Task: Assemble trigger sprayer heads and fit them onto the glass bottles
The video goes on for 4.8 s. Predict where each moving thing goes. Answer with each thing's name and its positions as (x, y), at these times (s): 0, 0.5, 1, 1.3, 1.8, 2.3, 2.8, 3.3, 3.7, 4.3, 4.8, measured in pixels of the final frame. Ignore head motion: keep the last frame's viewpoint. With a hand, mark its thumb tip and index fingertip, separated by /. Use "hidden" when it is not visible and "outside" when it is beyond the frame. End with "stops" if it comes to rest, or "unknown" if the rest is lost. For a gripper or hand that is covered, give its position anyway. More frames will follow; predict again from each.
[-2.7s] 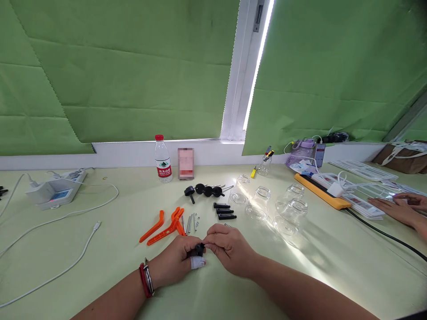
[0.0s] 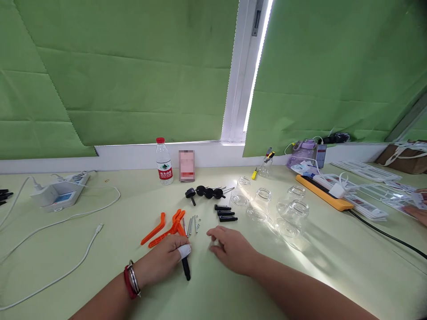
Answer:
black plastic sprayer tube: (185, 265) (173, 265) (174, 257) hidden hidden hidden hidden hidden hidden hidden hidden
black plastic sprayer tube: (228, 219) (226, 221) (221, 229) (216, 232) (196, 254) stops
small metal spring: hidden hidden hidden (226, 218) (225, 220) (223, 222) (215, 233) (221, 232) (221, 231) (221, 231) (224, 227)
left hand: (191, 250)/(186, 258) (179, 247)/(177, 253) (175, 243)/(174, 248) (187, 244)/(190, 237) (201, 257)/(202, 254) (202, 264)/(200, 262) stops
right hand: (215, 248)/(207, 236) (231, 223)/(227, 222) (228, 230)/(222, 230) (221, 238)/(215, 236) (224, 224)/(216, 222) (226, 221)/(219, 223) (219, 234)/(213, 238) (226, 231)/(219, 232) (226, 231)/(219, 232) (226, 229)/(219, 230) (225, 229)/(219, 228)

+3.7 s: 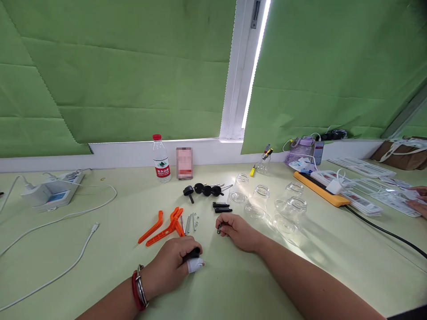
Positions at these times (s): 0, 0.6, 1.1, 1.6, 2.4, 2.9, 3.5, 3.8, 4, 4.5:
small metal spring: (220, 228) (219, 228) (223, 225) hidden hidden (221, 230) (206, 242) (205, 246) hidden hidden
right hand: (224, 229)/(217, 230) (224, 227)/(217, 228) (224, 227)/(217, 225) (218, 231)/(217, 238) (205, 249)/(198, 252) (219, 223)/(215, 221) (212, 244)/(204, 239) (210, 250)/(204, 248) (209, 252)/(201, 251) (205, 257)/(203, 256)

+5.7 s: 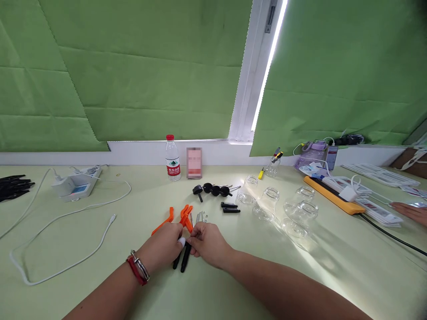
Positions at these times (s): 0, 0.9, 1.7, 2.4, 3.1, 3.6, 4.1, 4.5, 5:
black plastic sprayer tube: (232, 211) (222, 225) (199, 251) (205, 250) (208, 246) stops
left hand: (178, 241)/(180, 245) (190, 230)/(192, 232) (208, 257)/(208, 256) (208, 256)/(207, 257) (207, 254)/(210, 250) (206, 253)/(210, 246) (207, 254)/(208, 253) stops
right hand: (188, 242)/(192, 241) (228, 225)/(225, 224) (234, 210)/(230, 210) (223, 220)/(220, 223) (224, 220)/(220, 221) (225, 221)/(221, 222) (224, 221)/(221, 221) (226, 214)/(221, 216) (223, 219)/(220, 222)

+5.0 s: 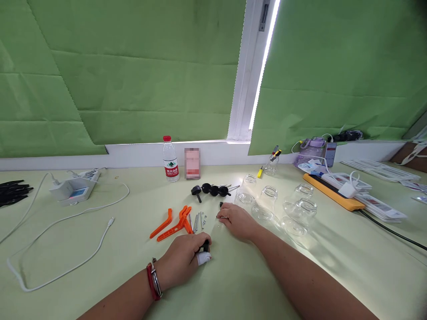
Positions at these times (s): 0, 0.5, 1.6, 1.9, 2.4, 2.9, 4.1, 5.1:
black plastic sprayer tube: (205, 246) (205, 246) (205, 246) (205, 248) (205, 247) (205, 245) (201, 241) (185, 248)
small metal spring: (222, 217) hidden hidden (221, 217) (220, 217) (209, 237) hidden hidden
left hand: (206, 255)/(207, 254) (206, 255)/(208, 252) (205, 256)/(205, 254) (206, 255)/(208, 255) (206, 254)/(208, 253) (205, 256)/(205, 255) (207, 255)/(205, 250) (193, 251)/(192, 245)
right hand: (221, 219)/(218, 222) (219, 225)/(218, 230) (209, 243)/(208, 242) (215, 256)/(201, 247) (225, 216)/(218, 217) (211, 237)/(204, 225) (206, 244)/(208, 242) (189, 248)/(191, 243)

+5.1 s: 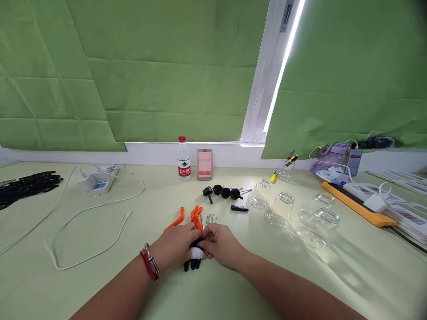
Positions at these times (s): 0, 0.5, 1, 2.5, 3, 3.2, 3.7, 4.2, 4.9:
black plastic sprayer tube: (240, 209) (239, 208) (240, 207) (217, 248) (217, 250) (217, 249) (219, 248) (218, 249) (218, 255)
small metal spring: (240, 206) hidden hidden (230, 215) (231, 222) (231, 225) (231, 219) hidden hidden
left hand: (205, 250)/(204, 244) (211, 249)/(209, 247) (211, 248)/(211, 248) (220, 255)/(221, 254) (221, 258)/(223, 256) (221, 257)/(222, 255) (222, 257)/(221, 258) (221, 257)/(222, 257) (220, 267)/(221, 267)
right hand: (200, 247)/(202, 242) (244, 209)/(239, 208) (242, 213)/(236, 208) (233, 217)/(226, 216) (234, 222)/(229, 222) (234, 226)/(229, 225) (233, 218)/(227, 216) (220, 228)/(216, 227) (217, 233)/(213, 234)

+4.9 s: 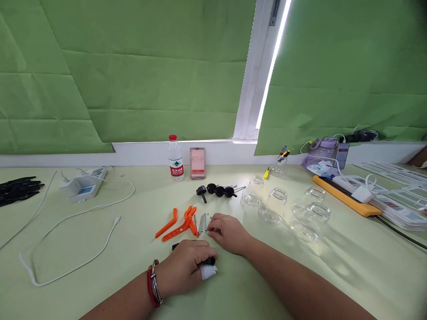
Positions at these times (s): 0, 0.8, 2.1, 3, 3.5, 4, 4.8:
black plastic sprayer tube: (209, 260) (215, 273) (208, 249) (208, 247) (208, 248) (207, 247) (211, 254)
small metal spring: hidden (225, 221) hidden (221, 220) (216, 237) hidden hidden
left hand: (214, 269)/(216, 269) (214, 279)/(215, 278) (212, 254)/(205, 260) (215, 254)/(213, 258) (213, 254)/(212, 257) (214, 254)/(212, 258) (202, 291)/(210, 240)
right hand: (211, 233)/(208, 234) (203, 240)/(198, 240) (214, 248)/(209, 250) (225, 223)/(216, 215) (217, 244)/(208, 242) (215, 251)/(211, 252) (208, 240)/(213, 240)

